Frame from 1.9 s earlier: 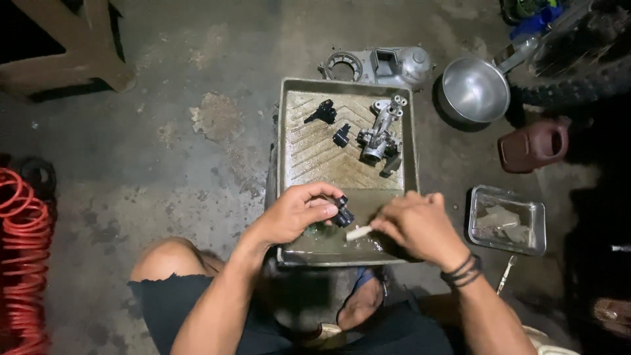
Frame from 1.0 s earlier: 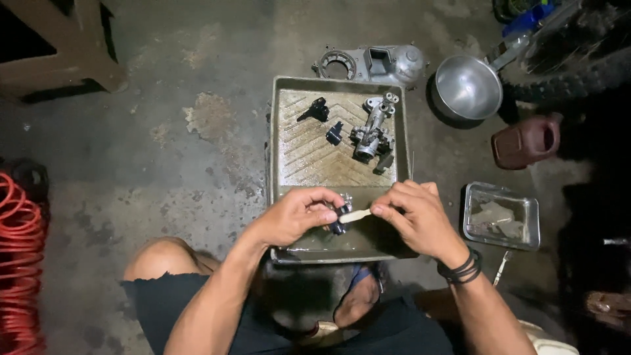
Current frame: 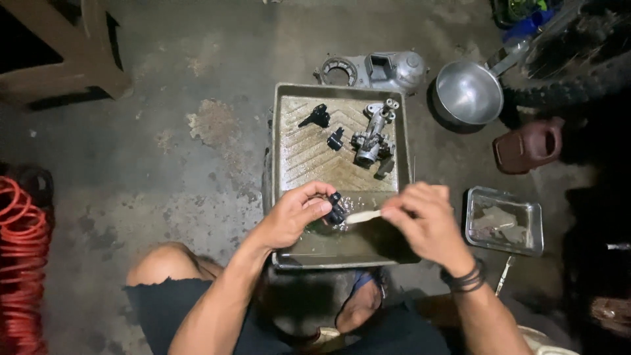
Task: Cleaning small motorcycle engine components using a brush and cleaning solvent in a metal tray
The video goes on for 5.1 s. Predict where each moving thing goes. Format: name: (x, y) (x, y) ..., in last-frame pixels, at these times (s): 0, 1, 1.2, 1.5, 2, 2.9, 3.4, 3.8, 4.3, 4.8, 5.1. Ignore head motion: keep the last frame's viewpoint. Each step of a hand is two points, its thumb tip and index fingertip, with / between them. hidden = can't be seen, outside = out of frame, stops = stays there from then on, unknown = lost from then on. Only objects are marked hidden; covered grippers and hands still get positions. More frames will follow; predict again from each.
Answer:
small black plastic sensor: (335, 209) (335, 216) (336, 208) (338, 213) (327, 202) (330, 200) stops
cream-colored toothbrush: (376, 214) (368, 229) (383, 205) (364, 210) (377, 197) (363, 207) (372, 201) (376, 205) (370, 203) (361, 207) (370, 203)
left hand: (329, 206)/(338, 195) (334, 222)/(337, 202) (329, 213)/(337, 200) (340, 225)/(341, 190) (327, 216)/(330, 187) (332, 216)/(335, 182) (330, 211)/(334, 182) (330, 211)/(332, 182) (332, 214)/(324, 185) (332, 212)/(330, 185) (332, 213)/(338, 186)
right hand: (381, 212)/(385, 214) (375, 225)/(383, 226) (393, 203)/(397, 206) (374, 211)/(377, 214) (384, 199)/(388, 200) (370, 207)/(375, 209) (380, 201)/(389, 207) (385, 205)/(388, 209) (381, 205)/(386, 209) (369, 208)/(376, 210) (377, 201)/(381, 207)

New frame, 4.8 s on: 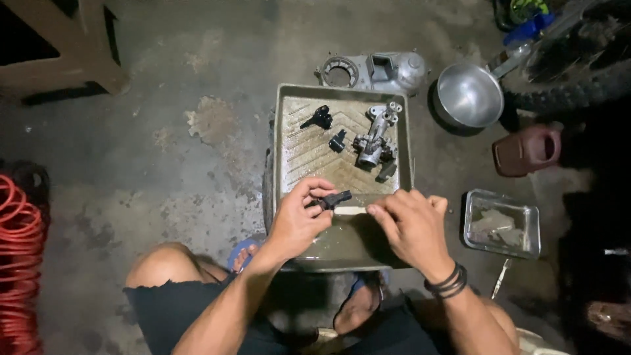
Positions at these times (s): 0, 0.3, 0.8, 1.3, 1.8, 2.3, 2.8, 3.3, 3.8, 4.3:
cream-colored toothbrush: (363, 210) (372, 206) (382, 207) (369, 209) (359, 209) (364, 211) (353, 233) (358, 216) stops
left hand: (334, 215)/(332, 187) (334, 215)/(340, 189) (336, 218)/(330, 175) (342, 213)/(329, 187) (328, 205)/(318, 186) (335, 209)/(321, 177) (328, 206)/(330, 176) (332, 217)/(340, 188) stops
right hand: (371, 211)/(378, 213) (379, 205)/(383, 211) (390, 208)/(391, 211) (379, 215)/(381, 223) (369, 215)/(371, 229) (373, 214)/(381, 227) (360, 235)/(371, 237) (364, 219)/(380, 231) (370, 219)/(385, 232) (369, 219)/(386, 232)

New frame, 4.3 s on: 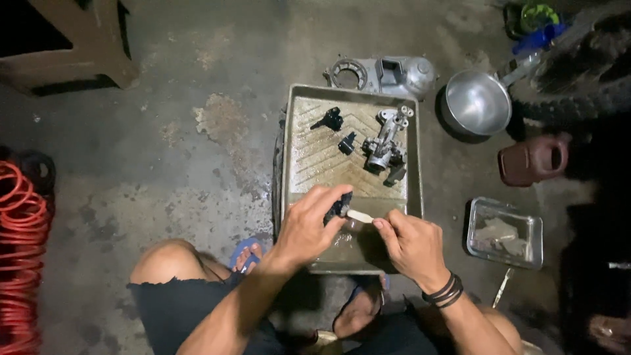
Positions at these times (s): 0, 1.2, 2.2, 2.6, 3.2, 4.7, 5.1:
cream-colored toothbrush: (370, 220) (392, 204) (368, 219) (373, 222) (365, 216) (371, 210) (400, 220)
left hand: (342, 215)/(350, 188) (350, 218)/(345, 186) (356, 220)/(350, 188) (353, 225)/(355, 198) (349, 223)/(350, 195) (350, 227)/(351, 195) (351, 232)/(346, 190)
right hand: (377, 222)/(394, 236) (401, 207)/(397, 213) (366, 223)/(370, 222) (374, 225)/(376, 219) (368, 217)/(373, 218) (371, 212)/(382, 216) (363, 228)/(367, 226)

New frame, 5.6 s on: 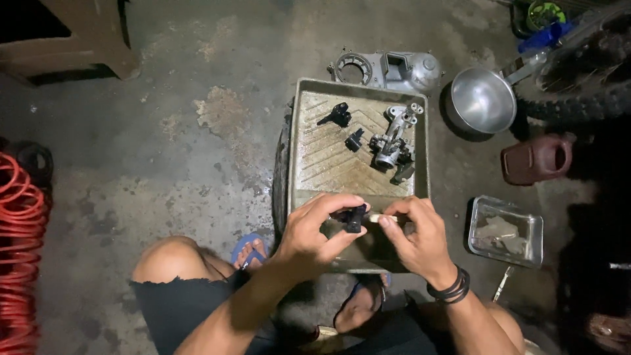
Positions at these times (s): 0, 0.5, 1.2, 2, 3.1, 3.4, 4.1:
small black plastic sensor: (353, 217) (350, 213) (344, 213) (347, 208) (346, 208) (348, 214) (368, 228)
cream-colored toothbrush: (385, 219) (369, 232) (378, 208) (363, 218) (375, 214) (368, 212) (410, 281)
left hand: (365, 229)/(362, 199) (365, 222)/(357, 199) (349, 218)/(354, 194) (348, 221)/(357, 193) (351, 215)/(354, 190) (357, 219)/(360, 195) (370, 231)/(365, 221)
right hand: (382, 218)/(385, 215) (366, 233)/(373, 228) (380, 209)/(388, 210) (365, 222)/(377, 226) (377, 217)/(396, 234) (368, 212)/(392, 228) (390, 266)/(379, 249)

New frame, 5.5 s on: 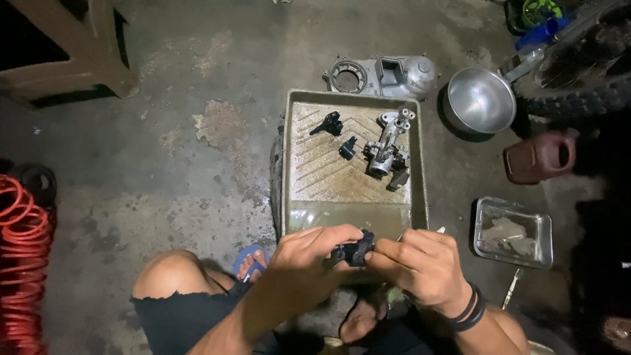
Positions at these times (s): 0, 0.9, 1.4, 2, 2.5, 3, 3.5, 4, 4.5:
small black plastic sensor: (356, 249) (354, 246) (362, 240) (360, 235) (359, 233) (364, 230) (357, 230) (355, 226) (346, 218)
cream-colored toothbrush: (409, 268) (406, 278) (401, 260) (392, 254) (401, 247) (392, 248) (395, 243) (401, 230) (420, 242)
left hand: (367, 269)/(357, 237) (359, 259)/(358, 233) (355, 239)/(357, 232) (355, 232)/(357, 229) (349, 235)/(355, 228) (356, 237)/(359, 229) (355, 226)/(352, 224) (356, 235)/(351, 221) (345, 237)/(343, 212)
right hand: (368, 251)/(376, 250) (384, 258)/(373, 254) (369, 250)/(371, 246) (363, 245)/(372, 242) (371, 240)/(369, 241) (376, 247)/(373, 243) (368, 238)/(366, 237) (385, 231)/(376, 226) (351, 238)/(365, 229)

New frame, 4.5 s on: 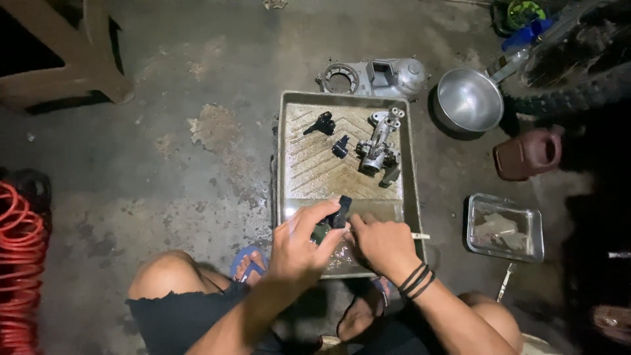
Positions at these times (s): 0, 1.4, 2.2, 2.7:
small black plastic sensor: (339, 212) (322, 199) (338, 206) (326, 200)
cream-colored toothbrush: (412, 236) (347, 197) (350, 201) (352, 205)
left hand: (339, 230)/(336, 206) (315, 201)/(322, 191) (339, 222)/(332, 186) (333, 214)/(330, 190)
right hand: (346, 235)/(359, 225) (355, 197)/(350, 186) (351, 218)/(349, 206) (363, 215)/(361, 214)

